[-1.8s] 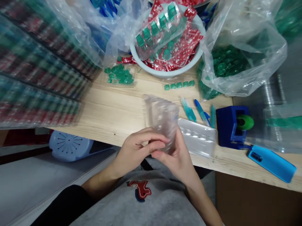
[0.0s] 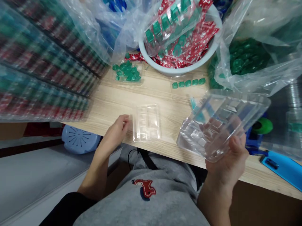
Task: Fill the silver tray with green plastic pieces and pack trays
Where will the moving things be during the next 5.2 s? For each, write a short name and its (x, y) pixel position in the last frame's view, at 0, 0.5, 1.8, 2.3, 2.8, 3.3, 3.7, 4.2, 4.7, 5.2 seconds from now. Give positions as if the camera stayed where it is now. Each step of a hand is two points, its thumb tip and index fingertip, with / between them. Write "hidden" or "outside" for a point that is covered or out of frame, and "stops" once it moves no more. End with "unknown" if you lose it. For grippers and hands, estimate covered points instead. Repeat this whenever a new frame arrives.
stack of clear plastic trays: (222, 124) (217, 125) (244, 122) (255, 124) (242, 125) (208, 123) (207, 122) (282, 128) (241, 119) (194, 122)
clear plastic tray: (145, 123) (151, 130) (155, 131) stops
clear plastic tray: hidden hidden (168, 112) (152, 100) (152, 101) (152, 98) stops
clear plastic tray: hidden hidden hidden hidden hidden hidden hidden (169, 115) (102, 119) (114, 122)
left hand: (131, 122)/(132, 119) (146, 132)/(149, 132) (156, 119)/(155, 123) (140, 82)/(136, 87) (155, 85)/(158, 85) (195, 147)/(202, 146) (190, 141)/(199, 146) (143, 107)/(141, 116) (96, 106)/(94, 111) (136, 106)/(140, 107)
right hand: (227, 134)/(230, 120) (220, 136)/(225, 119) (217, 138)/(234, 124) (236, 139)/(251, 123) (225, 140)/(238, 123) (175, 150)/(202, 118) (176, 149)/(200, 120) (252, 141)/(271, 124) (239, 139)/(255, 119) (179, 142)/(196, 119)

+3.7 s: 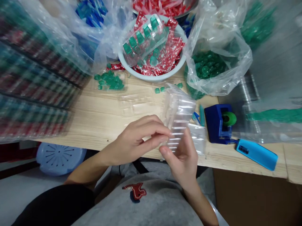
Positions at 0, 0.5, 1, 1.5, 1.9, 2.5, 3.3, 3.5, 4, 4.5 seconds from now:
stack of clear plastic trays: (179, 119) (232, 117) (206, 113) (172, 121) (165, 120) (163, 121) (215, 118) (190, 118) (182, 121) (185, 123)
clear plastic tray: hidden (144, 117) (86, 128) (101, 133) stops
clear plastic tray: hidden hidden hidden hidden hidden hidden (129, 111) (127, 112) (74, 99) (101, 110)
left hand: (166, 137)/(173, 140) (122, 112)/(122, 121) (77, 117)/(75, 122) (120, 113)/(124, 113) (157, 142)/(162, 140) (157, 139)/(161, 141) (99, 108)/(107, 115) (98, 107)/(111, 117) (62, 90)/(61, 84) (101, 97)/(103, 96)
right hand: (158, 147)/(175, 118) (216, 130)/(226, 115) (207, 131)/(215, 112) (160, 140)/(173, 118) (146, 156)/(159, 121) (149, 150)/(156, 123) (208, 129)/(208, 113) (188, 133)/(188, 117) (186, 132)/(182, 117) (187, 133)/(184, 118)

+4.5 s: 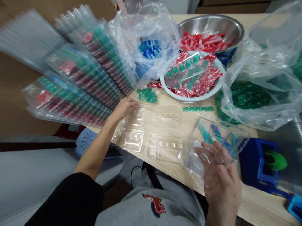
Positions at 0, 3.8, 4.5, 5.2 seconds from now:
red and white patterned packet: hidden hidden (187, 44) (212, 101)
left hand: (137, 107)/(138, 106) (192, 61)/(190, 61) (188, 55)/(185, 52) (228, 112)/(212, 122)
right hand: (216, 161)/(214, 144) (211, 167)/(203, 159) (211, 168)/(204, 160) (232, 132)/(225, 114)

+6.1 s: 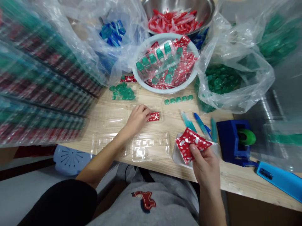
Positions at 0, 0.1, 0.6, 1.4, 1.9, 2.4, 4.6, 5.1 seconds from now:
red and white patterned packet: (185, 149) (181, 150) (152, 155) (153, 156) (154, 151) (151, 151) (158, 149) (158, 149)
red and white patterned packet: (198, 141) (194, 142) hidden hidden (165, 140) (118, 151) (116, 146) (116, 146)
red and white patterned packet: hidden hidden hidden (140, 18) (114, 121) stops
left hand: (151, 117)/(152, 115) (150, 114)/(152, 112) (152, 49)/(154, 49) (127, 16)/(128, 6) (106, 121)/(108, 118) (113, 150)/(117, 149) unknown
right hand: (191, 144)/(189, 142) (186, 146)/(184, 143) (156, 153)/(153, 154) (163, 156)/(154, 155) (165, 145)/(162, 140) (147, 157)/(144, 149) unknown

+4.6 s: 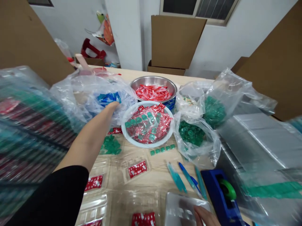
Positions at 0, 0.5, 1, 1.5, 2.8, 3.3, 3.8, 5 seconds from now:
bunch of blue pens: hidden hidden hidden (142, 218) outside outside outside hidden
blue and teal pen: hidden hidden hidden hidden (141, 220) outside outside outside

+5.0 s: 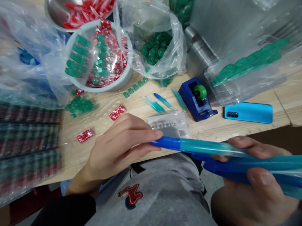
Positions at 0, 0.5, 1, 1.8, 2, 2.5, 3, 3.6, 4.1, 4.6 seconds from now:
bunch of blue pens: hidden hidden (245, 164) (229, 144) (224, 139) (211, 142) (194, 138) (156, 139) (141, 136) (151, 143)
blue and teal pen: (198, 146) (198, 149) (185, 145) (186, 132) (168, 113) (156, 107) (143, 100) (104, 104) (99, 107) (99, 107)
blue and teal pen: hidden hidden hidden hidden hidden hidden hidden hidden (136, 131) (124, 129)
left hand: (158, 148)/(169, 138) (159, 152)/(169, 141) (160, 150)/(167, 142) (173, 132)/(178, 126) (161, 116)/(163, 113) (164, 103)/(166, 103) (142, 101)/(150, 103) (101, 109)/(104, 107) (127, 138)/(131, 135) (116, 137)/(119, 132)

